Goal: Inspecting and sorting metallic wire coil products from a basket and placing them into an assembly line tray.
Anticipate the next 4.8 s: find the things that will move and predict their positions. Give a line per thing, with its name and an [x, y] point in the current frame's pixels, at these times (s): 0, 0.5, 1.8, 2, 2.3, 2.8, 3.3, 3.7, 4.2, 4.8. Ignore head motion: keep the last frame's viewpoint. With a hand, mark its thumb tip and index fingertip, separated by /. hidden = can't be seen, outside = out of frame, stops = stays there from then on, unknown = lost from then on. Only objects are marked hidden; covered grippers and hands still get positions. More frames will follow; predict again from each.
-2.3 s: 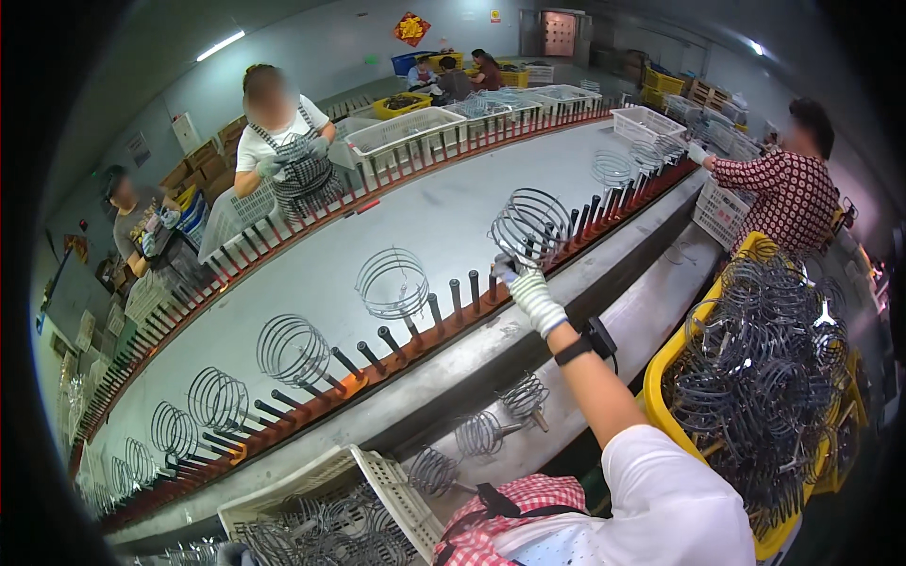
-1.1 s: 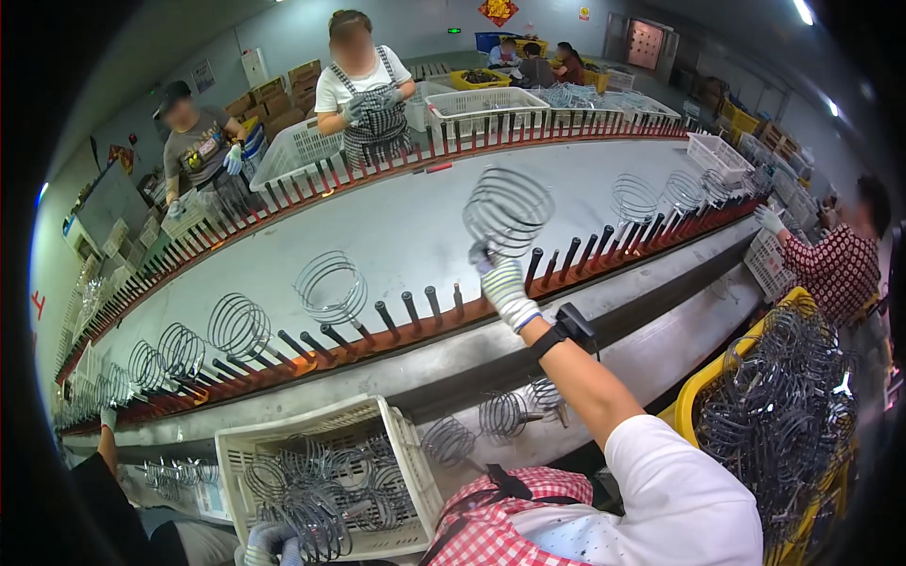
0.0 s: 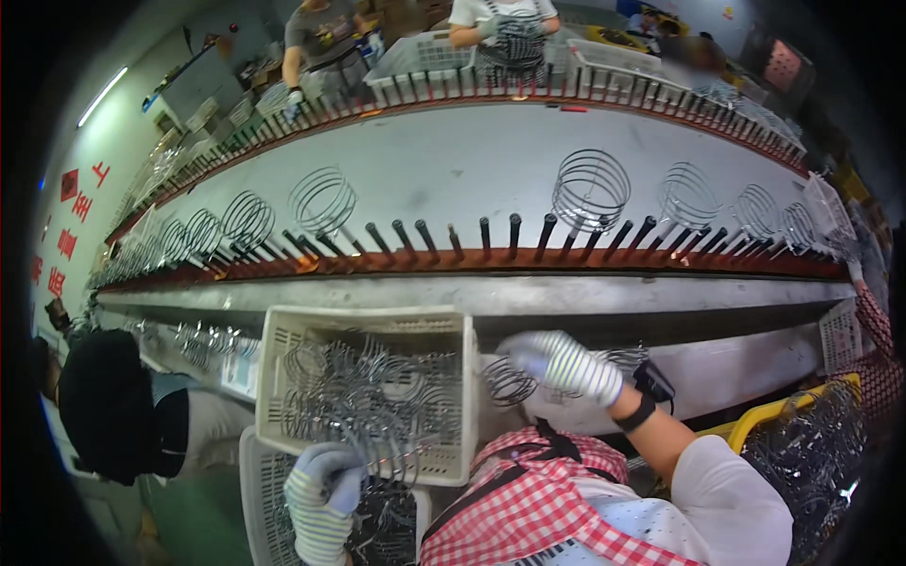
spiral wire coil with stem: [379, 450] [394, 455] [613, 342] [690, 334] [775, 269] [738, 198] [666, 179] [582, 175] [471, 179] [471, 179]
spiral wire coil with stem: hidden hidden hidden hidden hidden hidden [343, 449] [295, 461] [252, 449] [356, 412]
left hand: [355, 473]/[353, 464] [356, 436]/[357, 419] [318, 404]/[314, 410] [309, 431]/[310, 433] [335, 447]/[337, 455] [346, 454]/[349, 475] [303, 446]/[311, 460] [270, 442]/[275, 454] [242, 435]/[245, 437] [311, 402]/[316, 391]
right hand: [520, 363]/[507, 349] [489, 460]/[475, 454] [564, 415]/[549, 406] [591, 376]/[588, 351] [716, 265]/[719, 256] [706, 219]/[705, 223] [635, 217]/[642, 220] [562, 213]/[567, 211] [440, 308]/[451, 299] [432, 440]/[424, 433]

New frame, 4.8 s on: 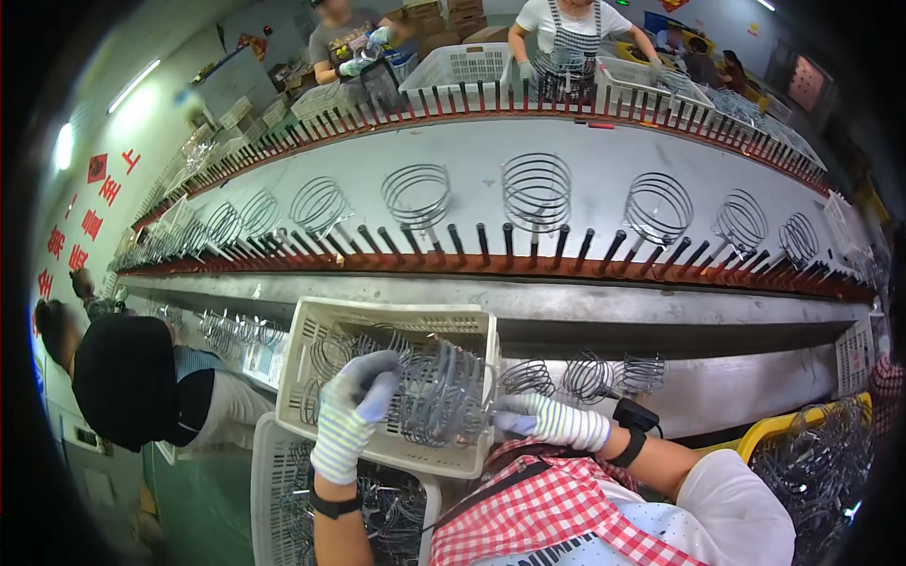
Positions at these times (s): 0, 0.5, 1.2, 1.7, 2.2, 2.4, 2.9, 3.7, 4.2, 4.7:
spiral wire coil with stem: [443, 392] [604, 358] [740, 345] [785, 350] [873, 312] [870, 274] [805, 222] [754, 219] stops
spiral wire coil with stem: hidden hidden hidden hidden hidden hidden hidden hidden [547, 365] [685, 360]
left hand: [392, 385]/[396, 374] [526, 419]/[518, 407] [643, 407]/[642, 400] [688, 392]/[693, 377] [672, 422]/[652, 410] [632, 444]/[613, 438] [607, 437]/[580, 428] [510, 425]/[503, 419] [549, 382]/[545, 378] [682, 368]/[678, 360]
right hand: [499, 426]/[487, 422] [585, 401]/[564, 420] [673, 396]/[650, 415] [716, 401]/[692, 402] [797, 321]/[793, 311] [819, 271]/[819, 264] [765, 238]/[763, 241] [700, 360]/[691, 353] [730, 364]/[722, 359] [766, 364]/[752, 358]

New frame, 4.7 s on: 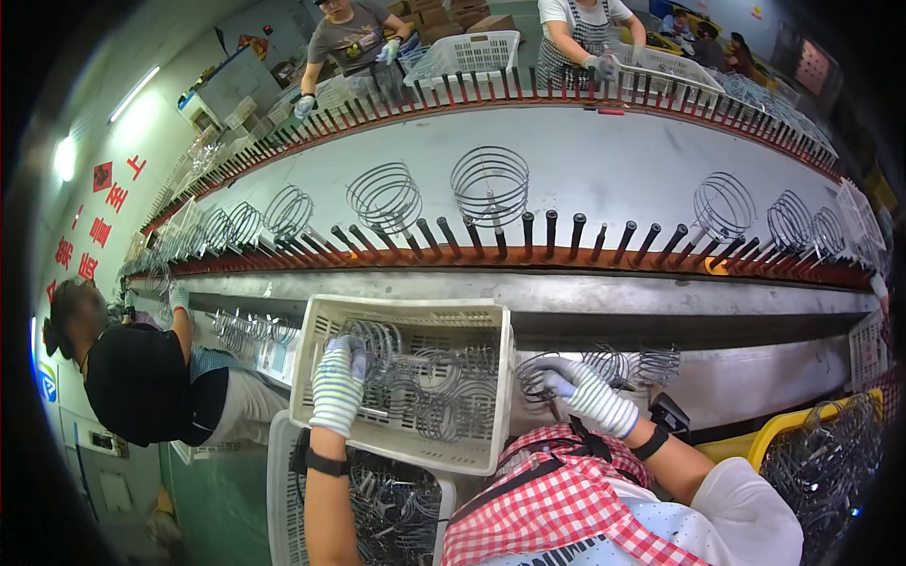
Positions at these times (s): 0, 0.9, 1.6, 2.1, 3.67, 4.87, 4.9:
spiral wire coil with stem: [371, 348] [700, 338] [831, 320] [883, 299] [853, 237] [889, 255] [885, 253]
spiral wire coil with stem: hidden hidden hidden hidden [806, 391] [838, 387] [840, 387]
left hand: [360, 355]/[355, 346] [365, 429]/[363, 421] [417, 429]/[413, 407] [518, 426]/[498, 406] [806, 412]/[805, 407] [844, 417]/[839, 414] [846, 415]/[840, 412]
right hand: [549, 378]/[541, 366] [687, 390]/[661, 407] [757, 377]/[735, 374] [828, 293]/[819, 287] [809, 246]/[807, 245] [860, 256]/[857, 254] [855, 255]/[853, 255]

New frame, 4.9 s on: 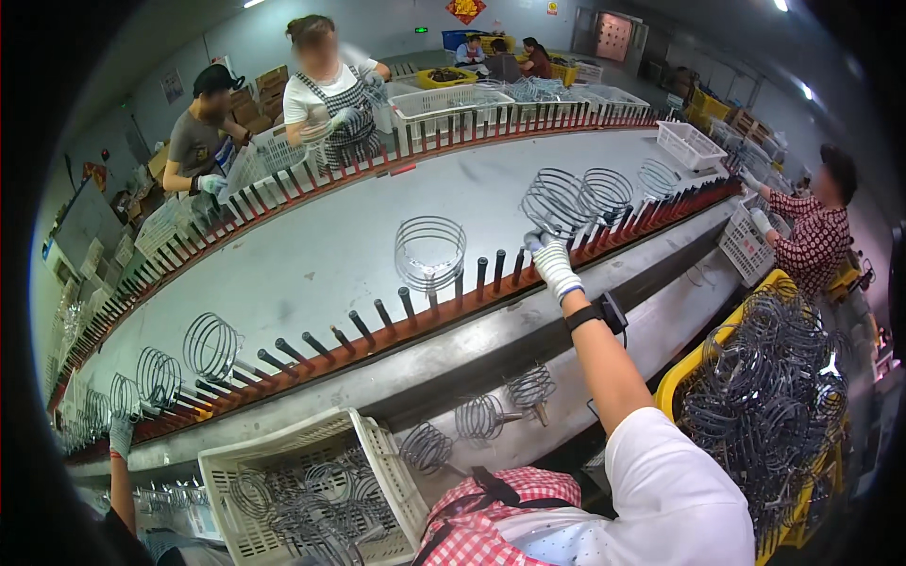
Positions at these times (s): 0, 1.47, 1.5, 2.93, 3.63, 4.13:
spiral wire coil with stem: [558, 204] [536, 209] stops
spiral wire coil with stem: [323, 529] [629, 307] [633, 298] [719, 229] [686, 173] [661, 181]
spiral wire coil with stem: hidden hidden hidden [597, 366] [646, 362] [660, 371]
left hand: outside/[307, 564] [442, 423]/[434, 414] [424, 430]/[415, 421] [576, 377]/[570, 383] [649, 407]/[632, 420] [658, 412]/[641, 422]
right hand: [528, 239]/[534, 237] [590, 400]/[573, 411] [594, 388]/[579, 400] [670, 259]/[664, 255] [663, 187]/[662, 191] [641, 210]/[641, 208]

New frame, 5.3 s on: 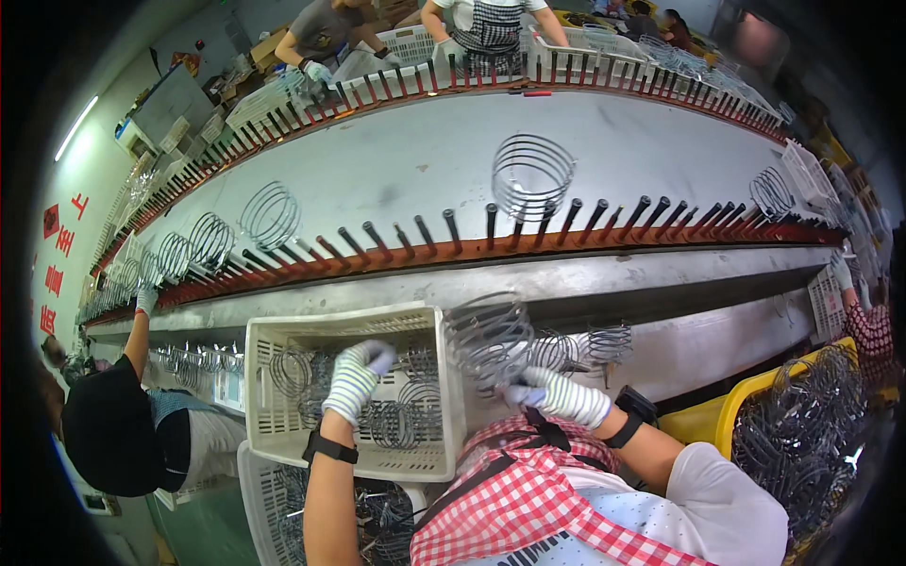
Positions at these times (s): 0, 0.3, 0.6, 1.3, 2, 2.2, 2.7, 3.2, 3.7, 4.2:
spiral wire coil with stem: [488, 340] [621, 257] [728, 194] [601, 156] [490, 169] [465, 177] [363, 188] stops
spiral wire coil with stem: hidden [402, 417] [408, 409] [365, 385] [332, 405] [325, 397] [334, 366] [361, 335] [350, 278] [405, 150]
left hand: [388, 357]/[387, 351] [396, 408]/[392, 400] [399, 409]/[394, 403] [335, 414]/[333, 406] [299, 446]/[300, 443] [290, 442]/[291, 436] [297, 396]/[301, 393] [327, 340]/[334, 338] [353, 360]/[352, 359] [337, 360]/[335, 359]
right hand: [510, 398]/[499, 398] [575, 315]/[569, 308] [677, 206]/[677, 203] [588, 198]/[596, 196] [494, 213]/[500, 207] [466, 230]/[477, 219] [394, 389]/[391, 379] [419, 381]/[412, 354] [409, 324]/[409, 312] [484, 193]/[490, 191]

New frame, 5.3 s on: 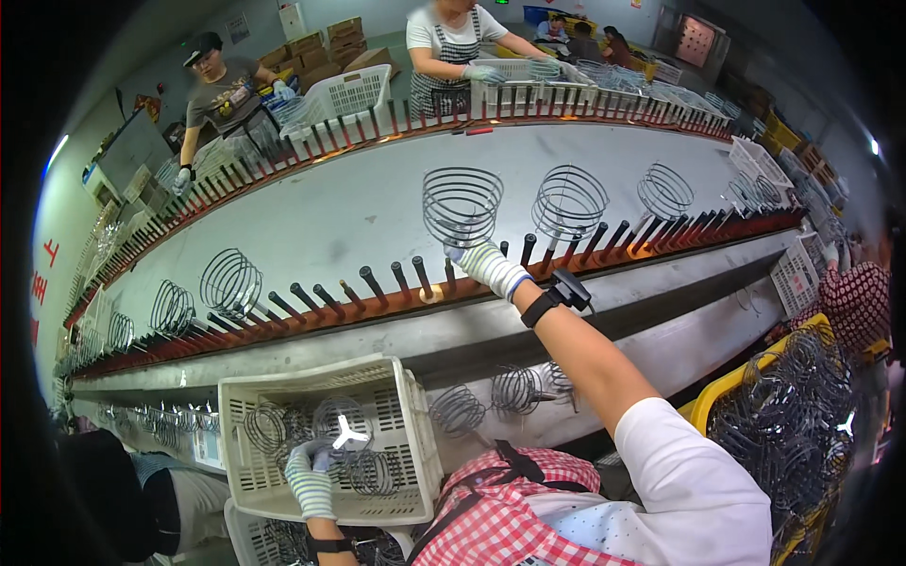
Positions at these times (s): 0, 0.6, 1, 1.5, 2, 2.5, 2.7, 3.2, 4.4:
spiral wire coil with stem: [462, 207] [313, 240] [99, 344] [99, 344] [99, 344] [99, 344] [99, 344] hidden hidden
spiral wire coil with stem: [344, 429] [283, 463] [256, 466] [263, 421] [285, 398] [277, 365] [291, 347] [397, 348] [289, 352]
left hand: [321, 453]/[318, 447] [263, 492]/[259, 485] [241, 499]/[238, 493] [223, 444]/[226, 437] [265, 447]/[265, 437] [264, 468]/[266, 467] [257, 465]/[260, 463] [220, 452]/[220, 442] [191, 310]/[199, 303]
right hand: [447, 247]/[450, 246] [343, 280]/[351, 276] [301, 375]/[302, 360] [308, 447]/[297, 429] [292, 448]/[290, 431] [263, 415]/[266, 409] [267, 392]/[272, 379] [340, 328]/[355, 314] [272, 335]/[283, 328]

